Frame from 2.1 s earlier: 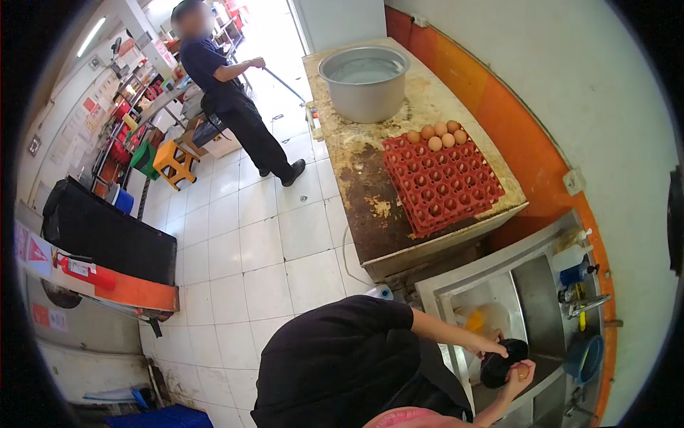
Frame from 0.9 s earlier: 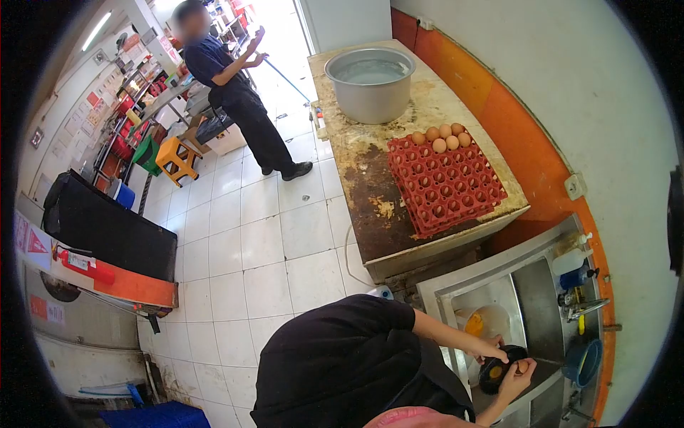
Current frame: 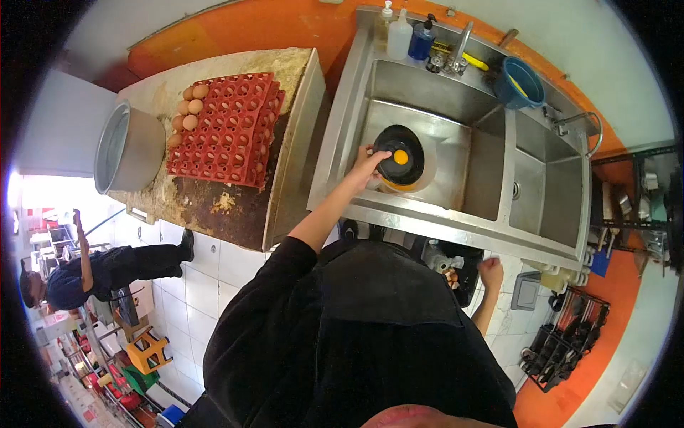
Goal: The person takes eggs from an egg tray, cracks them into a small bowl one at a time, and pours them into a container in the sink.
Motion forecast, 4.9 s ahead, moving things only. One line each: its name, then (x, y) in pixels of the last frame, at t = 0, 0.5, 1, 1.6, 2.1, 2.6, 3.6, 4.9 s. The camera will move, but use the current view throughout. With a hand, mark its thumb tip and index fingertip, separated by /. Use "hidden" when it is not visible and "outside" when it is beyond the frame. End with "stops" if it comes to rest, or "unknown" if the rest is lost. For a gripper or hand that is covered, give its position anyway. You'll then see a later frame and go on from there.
small black bowl: (399, 154) (409, 157) (374, 173) (356, 171) (365, 166) (399, 151) (409, 153) (457, 184)
brown egg: (190, 122) (190, 122) (190, 122) (189, 122) (268, 84) (495, 168) hidden (467, 165)
left hand: (391, 151)/(377, 145) (403, 173)/(400, 142) (363, 157)/(352, 158) (339, 157)/(337, 154) (348, 163)/(343, 160) (382, 144)/(375, 142) (392, 144)/(385, 143) (448, 169)/(437, 163)
right hand: (480, 262)/(487, 261) (486, 234)/(501, 222) (211, 149)/(209, 137) (181, 134)/(182, 115) (262, 78)/(242, 84) (501, 160)/(488, 152) (483, 206)/(487, 206) (455, 170)/(458, 161)

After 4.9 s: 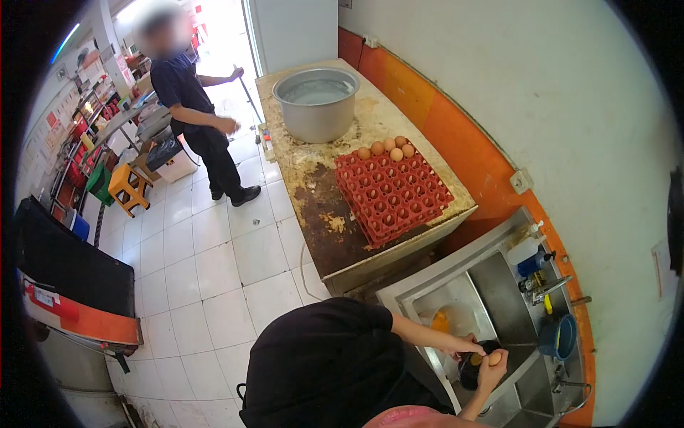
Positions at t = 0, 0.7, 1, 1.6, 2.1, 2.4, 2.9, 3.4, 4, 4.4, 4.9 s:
small black bowl: (478, 365) (470, 333) (469, 312) (459, 316) (431, 303) (417, 296) (426, 300) (460, 303) (472, 331) (479, 358) (488, 370)
brown egg: (495, 358) (487, 387) hidden hidden hidden hidden hidden hidden hidden hidden hidden
brown egg: (363, 153) (363, 153) (363, 153) (363, 153) (363, 153) (363, 149) (371, 152) (507, 332) (503, 358) (498, 377) (503, 366)
left hand: (484, 351)/(477, 344) (450, 338)/(466, 326) (469, 309)/(466, 292) (458, 314)/(454, 298) (430, 295)/(423, 297) (418, 285)/(411, 287) (427, 289)/(421, 290) (451, 295)/(451, 297) (473, 318)/(469, 322) (481, 343)/(476, 346) (491, 356)/(487, 359)
right hand: (488, 354)/(495, 351) (477, 382)/(490, 382) outside (478, 388)/(493, 386) (382, 177)/(385, 165) (359, 150)/(362, 147) (376, 147)/(375, 144) (520, 323)/(512, 320) (470, 396)/(470, 400) (493, 375)/(499, 372) (497, 364)/(505, 364)

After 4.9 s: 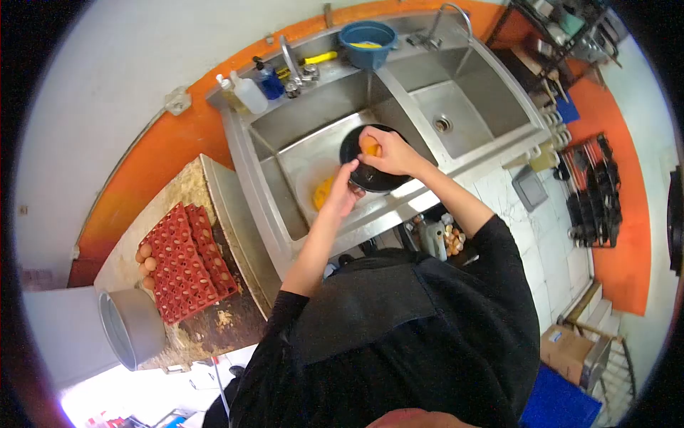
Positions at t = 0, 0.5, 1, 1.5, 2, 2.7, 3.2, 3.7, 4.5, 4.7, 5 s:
small black bowl: (374, 159) (378, 162) (311, 182) (300, 188) (282, 235) (271, 229) (295, 179) (331, 168) (386, 169) (383, 168) (364, 169)
brown egg: (370, 143) (399, 146) (465, 221) hidden hidden hidden hidden hidden hidden hidden hidden
brown egg: (149, 282) (149, 282) (149, 282) (149, 282) (148, 284) (153, 239) (369, 131) (415, 162) (384, 157) (392, 146) (435, 176)
left hand: (353, 159)/(360, 160) (357, 162)/(364, 163) (312, 184)/(292, 175) (295, 192)/(286, 198) (272, 235)/(277, 238) (260, 240)/(266, 241) (278, 191)/(289, 185) (313, 172)/(320, 173) (366, 165)/(370, 167) (365, 165)/(367, 168) (341, 171)/(345, 174)
right hand: (364, 154)/(367, 142) (391, 156)/(396, 140) (459, 226)/(467, 208) (291, 169)/(281, 142) (149, 288)/(138, 283) (145, 253)/(133, 256) (358, 125)/(361, 127) (410, 161)/(414, 157) (378, 166)/(383, 150) (384, 158)/(390, 144) (420, 181)/(429, 172)

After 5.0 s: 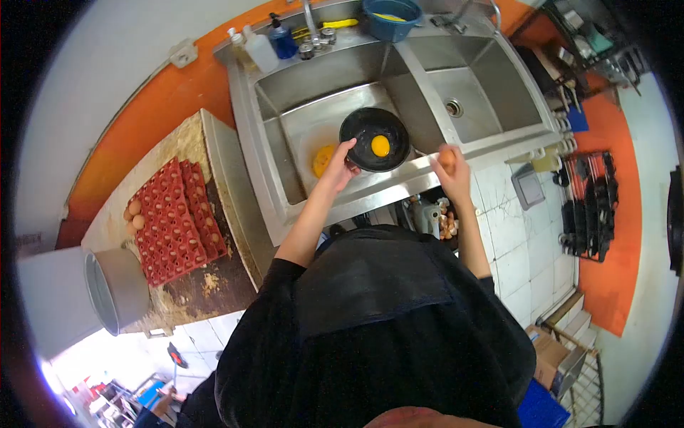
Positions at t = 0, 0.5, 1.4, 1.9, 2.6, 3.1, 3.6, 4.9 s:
small black bowl: (375, 139) (323, 145) (269, 204) (289, 152) (345, 146) (395, 136) (394, 136) (307, 151)
brown egg: (135, 208) (135, 208) (128, 204) (369, 103) (430, 138) (399, 126) (396, 114) hidden
left hand: (351, 138)/(354, 141) (328, 162)/(309, 138) (257, 204)/(255, 206) (271, 163)/(278, 160) (328, 146)/(322, 147) (377, 131)/(372, 132) (374, 130)/(371, 132) (313, 157)/(286, 148)
right hand: (432, 160)/(442, 151) (416, 138)/(426, 111) (122, 204)/(118, 203) (358, 89)/(353, 94) (424, 137)/(427, 133) (392, 133)/(394, 123) (387, 120)/(394, 108) (279, 111)/(270, 102)

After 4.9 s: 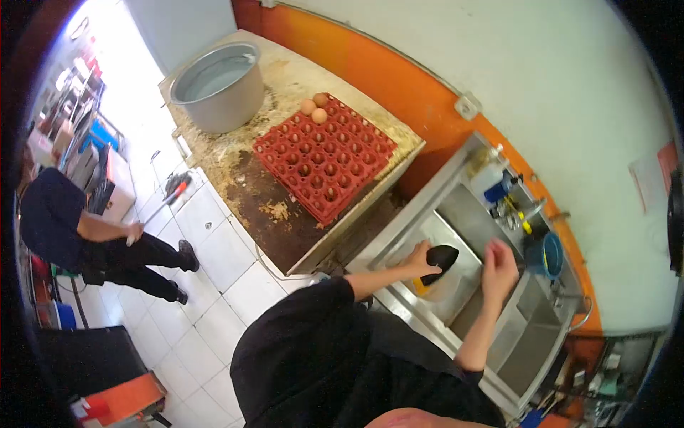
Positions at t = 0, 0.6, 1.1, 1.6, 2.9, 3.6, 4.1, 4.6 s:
small black bowl: (439, 263) (440, 251) (441, 240) (461, 277) (473, 324) (446, 269) (403, 262) (385, 256)
brown egg: (318, 116) (320, 108) (493, 288) (478, 339) (488, 360) hidden hidden hidden
left hand: (437, 270)/(433, 244) (401, 241)/(393, 234) (432, 232)/(428, 234) (458, 268)/(452, 265) (472, 308)/(468, 311) (441, 279)/(445, 255) (402, 258)/(390, 249) (386, 255)/(375, 244)
right hand: (486, 250)/(490, 240) (317, 109)/(322, 101) (498, 286)/(493, 279) (478, 332)/(480, 335) (486, 355)/(493, 355) (495, 320)/(516, 310) (327, 117)/(324, 102) (306, 101)/(306, 95)

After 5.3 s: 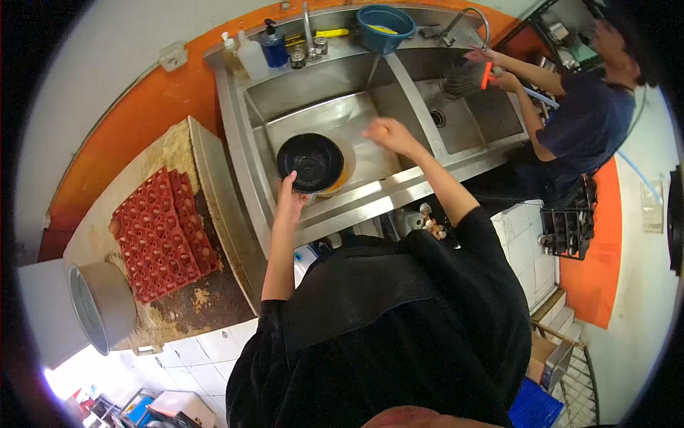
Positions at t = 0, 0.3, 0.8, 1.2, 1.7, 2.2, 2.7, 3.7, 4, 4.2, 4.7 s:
small black bowl: (310, 163) (330, 156) (372, 151) (404, 150) (410, 154) (415, 157) (382, 158) (281, 183) (269, 219) (262, 225) (271, 191)
brown egg: (215, 196) (295, 167) (419, 136) (413, 138) (415, 139) (435, 132) (456, 178) hidden hidden hidden hidden
brown egg: (113, 227) (113, 227) (113, 227) (113, 227) (113, 227) (113, 227) (113, 227) (113, 227) (110, 228) (110, 227) (125, 178)
left hand: (292, 169)/(294, 170) (312, 160)/(311, 161) (357, 152)/(346, 150) (392, 146)/(379, 141) (399, 150)/(384, 143) (399, 152)/(387, 147) (364, 156)/(358, 156) (273, 189)/(266, 194) (259, 220)/(258, 216) (253, 228)/(252, 224) (258, 201)/(257, 198)
right hand: (368, 130)/(371, 132) (410, 154)/(416, 153) (410, 140)/(410, 134) (405, 144)/(407, 131) (406, 142)/(411, 130) (423, 137)/(431, 120) (441, 176)/(454, 166) (159, 194)/(142, 180) (114, 232)/(106, 230) (111, 234)/(107, 231) (119, 169)/(116, 183)

